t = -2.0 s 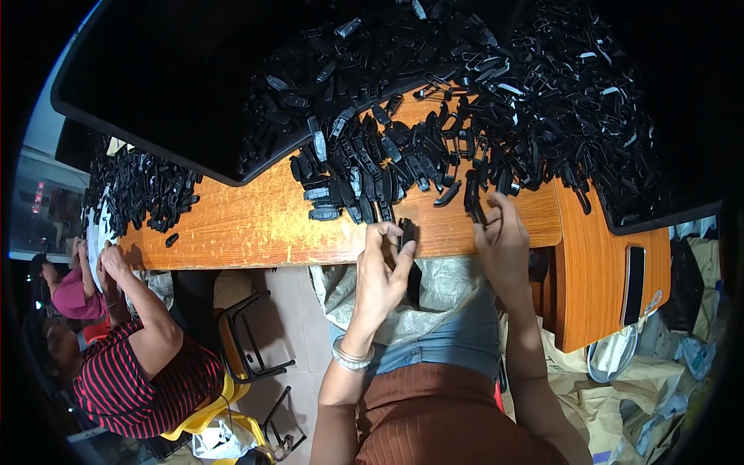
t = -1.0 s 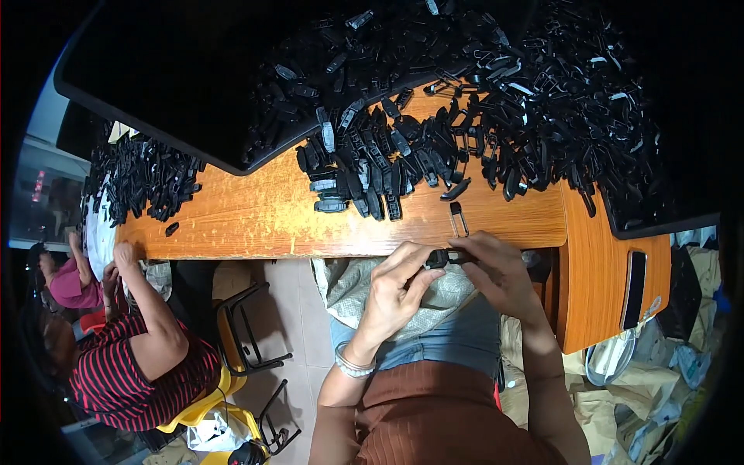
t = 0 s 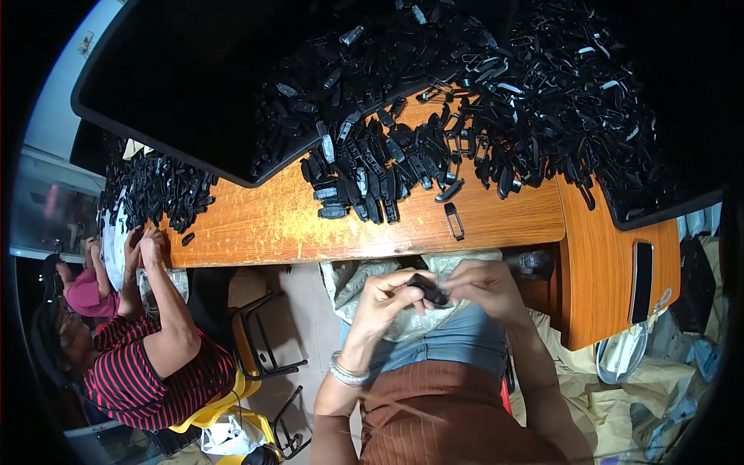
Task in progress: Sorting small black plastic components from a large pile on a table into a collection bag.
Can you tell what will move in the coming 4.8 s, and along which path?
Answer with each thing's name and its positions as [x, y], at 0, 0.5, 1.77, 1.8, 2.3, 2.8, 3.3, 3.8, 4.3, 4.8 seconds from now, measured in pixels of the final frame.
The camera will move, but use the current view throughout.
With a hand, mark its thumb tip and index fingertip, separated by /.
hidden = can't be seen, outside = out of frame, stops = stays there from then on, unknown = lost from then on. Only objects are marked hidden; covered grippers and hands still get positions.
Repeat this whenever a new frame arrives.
black plastic clip body: [391, 210] [388, 210] [409, 261] [409, 261] [414, 256] [419, 266] hidden hidden hidden hidden
black plastic loop frame: [455, 222] [462, 214] [432, 252] [432, 252] [426, 258] [435, 271] hidden hidden hidden hidden
black plastic clip body: hidden hidden hidden hidden hidden hidden hidden [419, 222] [417, 245] [420, 248]
black plastic loop frame: [450, 191] [450, 191] [450, 191] [450, 191] [450, 191] [450, 191] [450, 194] [459, 210] [442, 241] [436, 248]
left hand: [421, 288]/[430, 267] [388, 225]/[396, 203] [410, 272]/[407, 249] [411, 273]/[408, 250] [421, 270]/[420, 251] [406, 267]/[416, 253] [412, 189]/[417, 165] [423, 229]/[420, 211] [424, 260]/[421, 238] [422, 260]/[422, 239]
right hand: [451, 292]/[443, 284] [453, 226]/[460, 202] [447, 259]/[429, 238] [447, 259]/[428, 239] [432, 270]/[421, 248] [441, 279]/[435, 260] [451, 202]/[450, 192] [461, 212]/[465, 177] [452, 252]/[438, 223] [448, 264]/[432, 238]

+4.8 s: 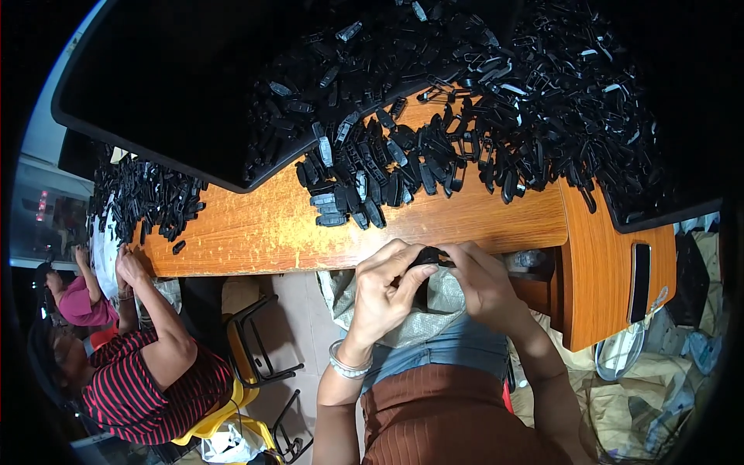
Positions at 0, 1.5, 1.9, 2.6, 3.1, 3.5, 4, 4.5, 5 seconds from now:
black plastic clip body: hidden hidden [413, 241] [414, 260] [419, 268] [428, 272] [419, 292] hidden hidden
black plastic loop frame: hidden hidden [449, 181] [436, 257] [438, 263] [442, 276] [433, 301] hidden hidden
left hand: [429, 269]/[428, 247] [418, 237]/[422, 213] [404, 246]/[406, 235] [416, 271]/[421, 250] [419, 280]/[419, 262] [431, 282]/[431, 261] [413, 299]/[424, 281] [429, 208]/[418, 206] [417, 234]/[401, 233]
right hand: [455, 272]/[440, 246] [459, 178]/[456, 164] [450, 186]/[455, 172] [445, 264]/[432, 238] [450, 271]/[439, 253] [445, 285]/[434, 266] [449, 296]/[442, 284] [507, 191]/[508, 186] [491, 209]/[496, 172]

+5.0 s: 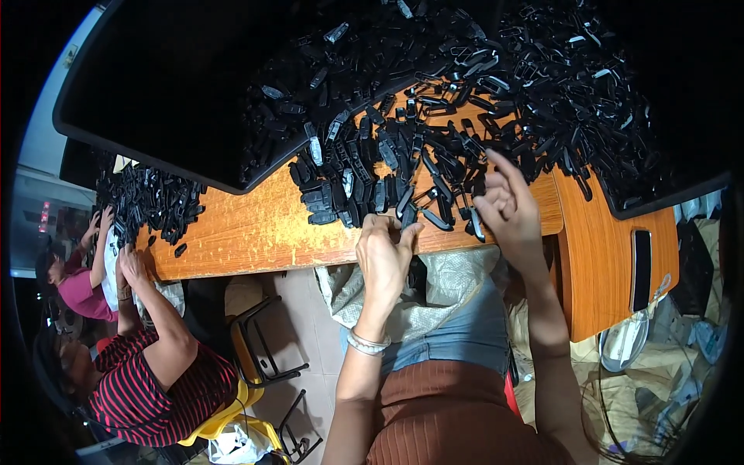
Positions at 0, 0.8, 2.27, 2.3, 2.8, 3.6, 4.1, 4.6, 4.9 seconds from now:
black plastic clip body: [394, 234] [407, 247] [413, 268] [415, 271] hidden hidden hidden hidden hidden
black plastic loop frame: hidden [431, 246] [430, 276] [428, 278] hidden hidden hidden hidden hidden
black plastic clip body: hidden hidden hidden hidden [377, 176] [379, 194] [369, 214] [348, 216] [381, 253]
black plastic loop frame: [505, 207] [505, 207] [505, 207] [505, 207] [514, 204] [409, 230] [393, 230] [409, 220] [405, 250]
left hand: [410, 228]/[394, 227] [405, 260]/[397, 234] [408, 266]/[419, 252] [406, 264]/[415, 250] [376, 188]/[378, 166] [382, 202]/[374, 193] [370, 219]/[363, 206] [347, 217]/[344, 203] [386, 263]/[380, 244]
right hand: [481, 199]/[484, 161] [442, 257]/[427, 232] [442, 277]/[435, 266] [443, 278]/[436, 269] [510, 209]/[514, 195] [409, 237]/[403, 221] [400, 235]/[390, 219] [409, 225]/[400, 205] [407, 259]/[397, 236]

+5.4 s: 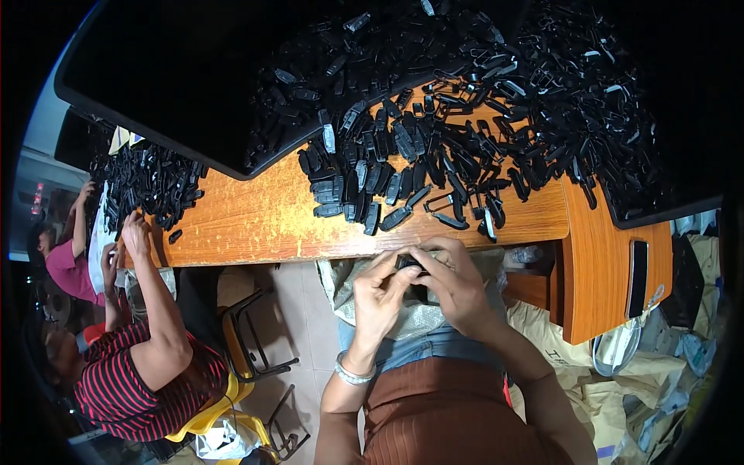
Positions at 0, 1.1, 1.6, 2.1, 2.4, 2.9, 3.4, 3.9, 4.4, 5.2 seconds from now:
black plastic loop frame: [422, 265] [434, 253] [429, 262] [425, 268] [426, 282] [418, 284] hidden hidden hidden hidden
black plastic clip body: [372, 219] [372, 219] [372, 219] [372, 219] [372, 219] [372, 219] [363, 211] [390, 228] [420, 238] [424, 247]
black plastic loop frame: hidden hidden hidden hidden hidden hidden hidden [503, 135] [448, 228] [444, 245]
left hand: [412, 266]/[413, 249] [428, 273]/[417, 249] [418, 278]/[416, 259] [422, 274]/[419, 253] [410, 285]/[418, 265] [410, 276]/[409, 256] [368, 236]/[369, 211] [382, 238]/[386, 218] [421, 252]/[420, 231] [422, 262]/[421, 243]
right hand: [430, 275]/[420, 248] [449, 253]/[431, 237] [435, 270]/[425, 251] [429, 280]/[421, 251] [437, 286]/[428, 272] [436, 265]/[429, 262] [444, 190]/[443, 182] [509, 132]/[506, 115] [450, 232]/[436, 206] [454, 253]/[436, 232]

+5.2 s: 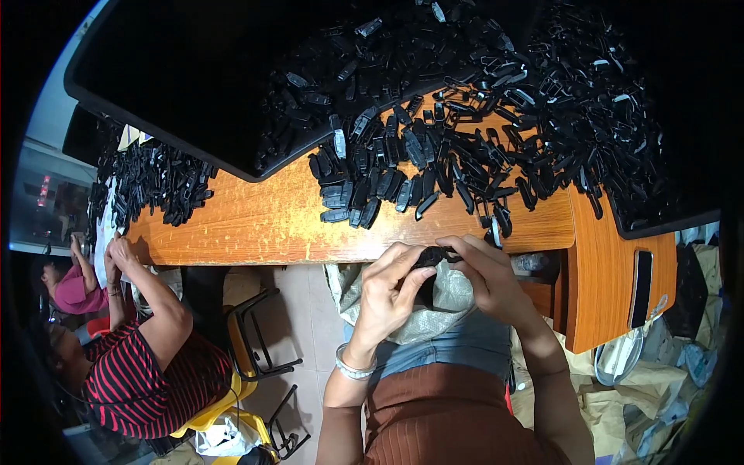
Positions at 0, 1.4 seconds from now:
left hand: [428, 270]/[427, 252] [351, 218]/[340, 206]
right hand: [459, 262]/[442, 242] [487, 197]/[494, 189]

